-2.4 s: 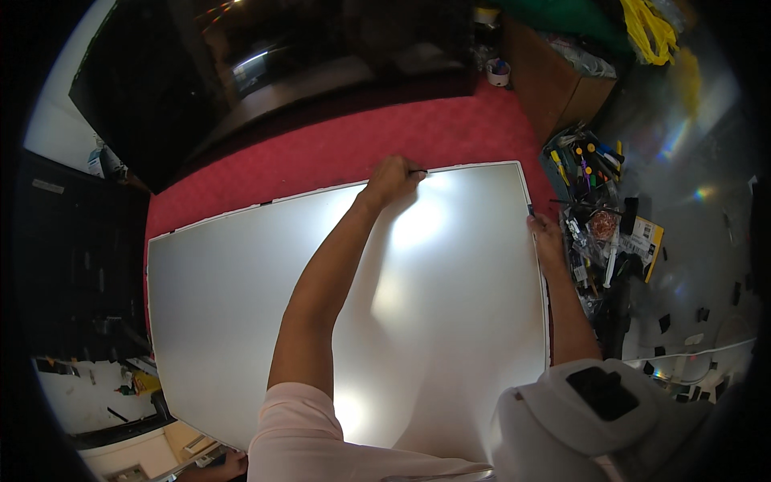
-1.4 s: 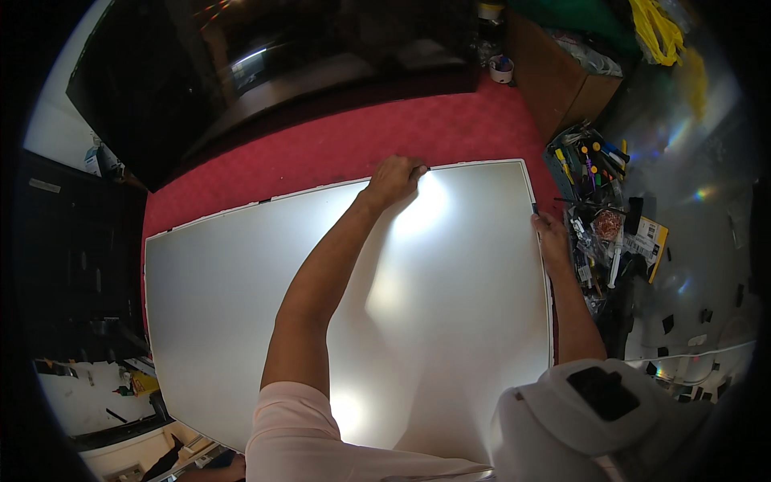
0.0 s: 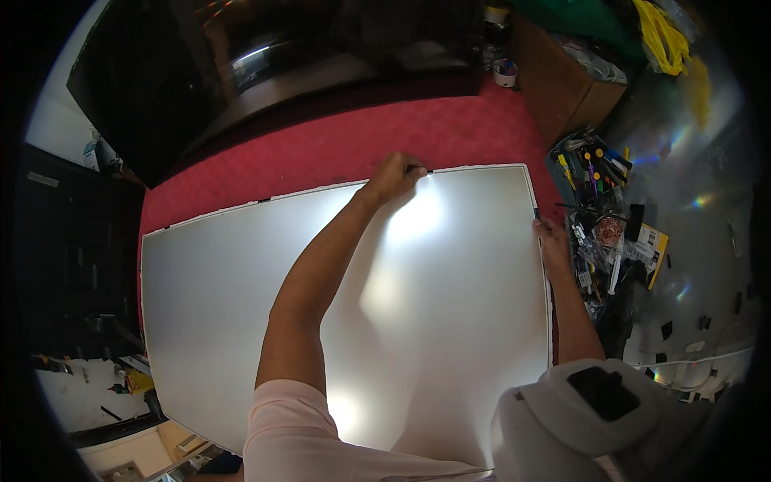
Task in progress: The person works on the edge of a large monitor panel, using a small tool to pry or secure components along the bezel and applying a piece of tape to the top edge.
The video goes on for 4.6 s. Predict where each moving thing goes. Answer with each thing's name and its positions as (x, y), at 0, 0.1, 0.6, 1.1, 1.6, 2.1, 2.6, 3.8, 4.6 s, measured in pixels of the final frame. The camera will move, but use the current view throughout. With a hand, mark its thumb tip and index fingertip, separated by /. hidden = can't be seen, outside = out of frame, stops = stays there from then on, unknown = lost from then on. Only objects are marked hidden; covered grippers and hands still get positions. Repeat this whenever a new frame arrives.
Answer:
small black tape strip: (425, 170) (428, 169) (430, 169) (431, 171) (429, 170) (444, 168) (445, 172) (445, 183) hidden
right hand: (535, 222)/(530, 220) (535, 221)/(535, 218) (430, 180)/(435, 166) (434, 174)/(435, 173) (436, 173)/(435, 171) (435, 166)/(436, 168) (436, 175)/(436, 170) (437, 183)/(438, 175) (436, 177)/(439, 174)

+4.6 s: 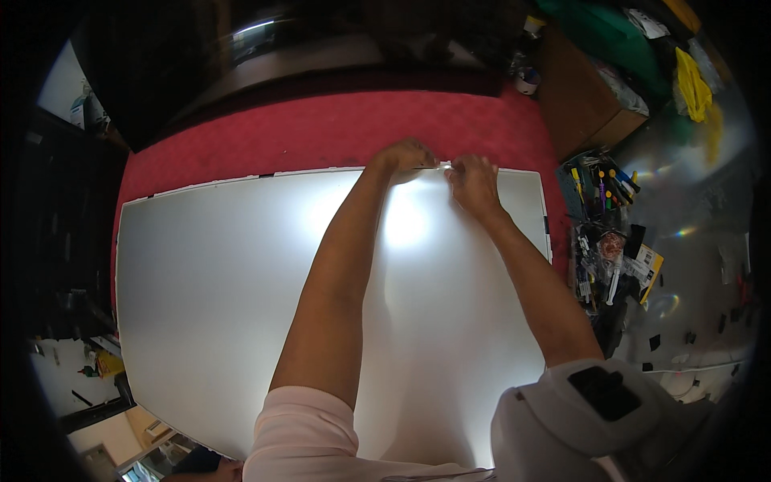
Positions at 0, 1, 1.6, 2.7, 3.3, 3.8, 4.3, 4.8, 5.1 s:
left hand: (437, 165)/(436, 164) (441, 174)/(439, 167) (440, 169)/(437, 164) (438, 169)/(438, 166) (437, 170)/(439, 167) (440, 167)/(441, 166) (443, 176)/(445, 166) (441, 192)/(430, 166) (440, 191)/(430, 167)

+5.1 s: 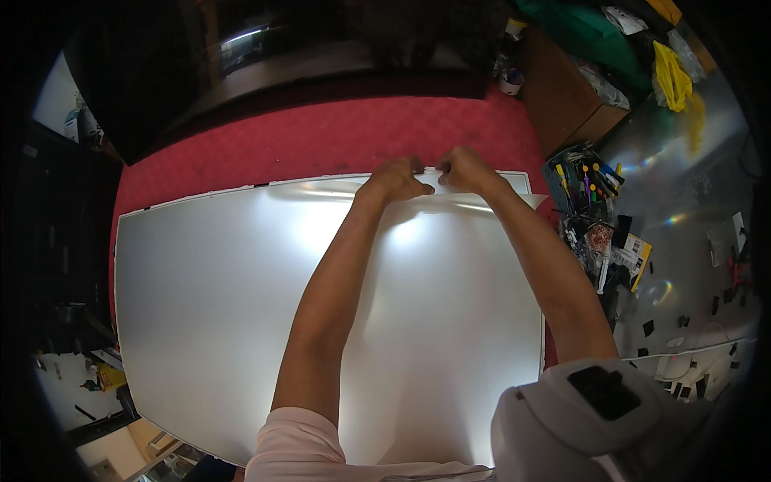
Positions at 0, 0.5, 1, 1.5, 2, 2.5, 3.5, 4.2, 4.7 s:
left hand: (429, 193)/(418, 170) (430, 194)/(425, 168) (428, 191)/(428, 167) (421, 172)/(420, 165) (419, 171)/(417, 166) (423, 173)/(417, 167) (424, 172)/(423, 166) (424, 172)/(421, 167) (428, 166)/(420, 163)

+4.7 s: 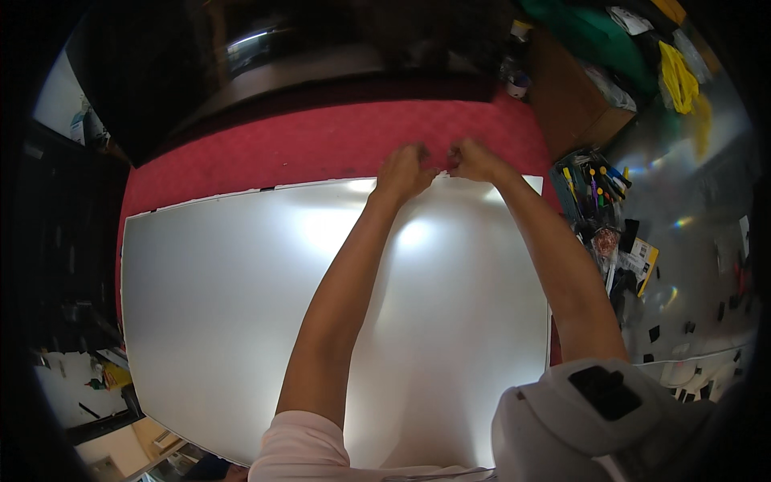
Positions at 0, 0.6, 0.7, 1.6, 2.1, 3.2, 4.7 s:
left hand: (429, 169)/(421, 166) (423, 190)/(417, 196) (423, 191)/(417, 196) (422, 189)/(417, 194) (422, 191)/(416, 194) (419, 182)/(429, 172) (426, 178)/(419, 172)
right hand: (451, 174)/(448, 161) (446, 185)/(440, 173) (444, 185)/(439, 174) (442, 176)/(441, 174) (445, 185)/(441, 174) (444, 186)/(443, 173) (441, 180)/(448, 172)

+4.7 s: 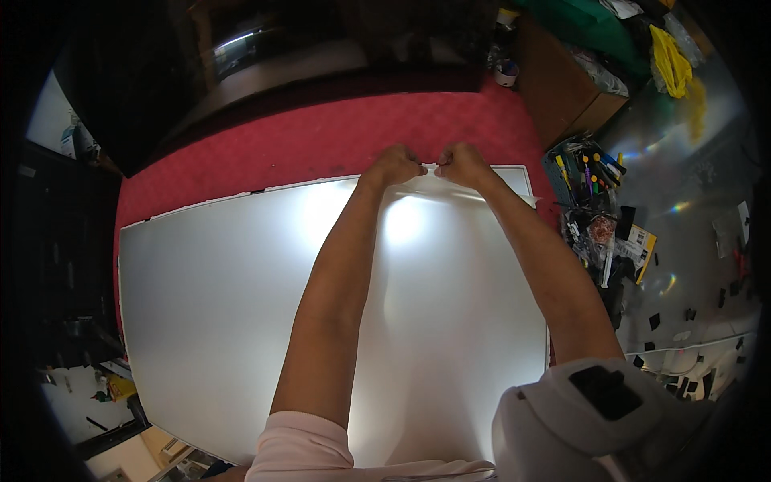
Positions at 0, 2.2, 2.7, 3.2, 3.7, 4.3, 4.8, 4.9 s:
right hand: (438, 174)/(444, 165) (440, 172)/(436, 167) (439, 172)/(434, 167) (441, 172)/(437, 166) (440, 151)/(446, 144) (437, 173)/(441, 163) (438, 171)/(441, 166) (432, 169)/(436, 165)

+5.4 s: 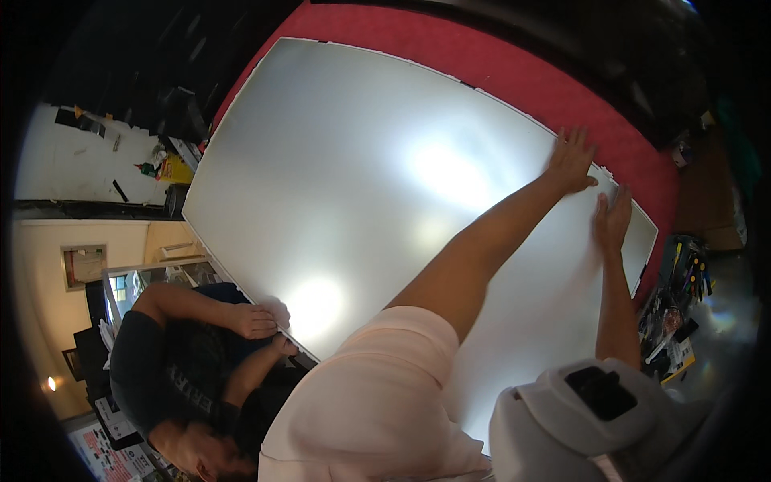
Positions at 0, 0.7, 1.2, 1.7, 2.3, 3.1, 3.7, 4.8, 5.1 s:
left hand: (600, 186)/(595, 148) (546, 280)/(551, 241) (616, 315)/(633, 280) (630, 290)/(641, 257) (640, 265)/(652, 251) (636, 259)/(651, 242) (632, 282)/(646, 251) (625, 325)/(638, 287) (534, 435)/(538, 433)
right hand: (605, 195)/(625, 187) (556, 350)/(583, 345) (536, 391)/(559, 393) (585, 356)/(604, 354) (633, 272)/(635, 264) (637, 266)/(637, 259) (575, 393)/(583, 390) (591, 395)/(598, 387) (592, 428)/(597, 422)

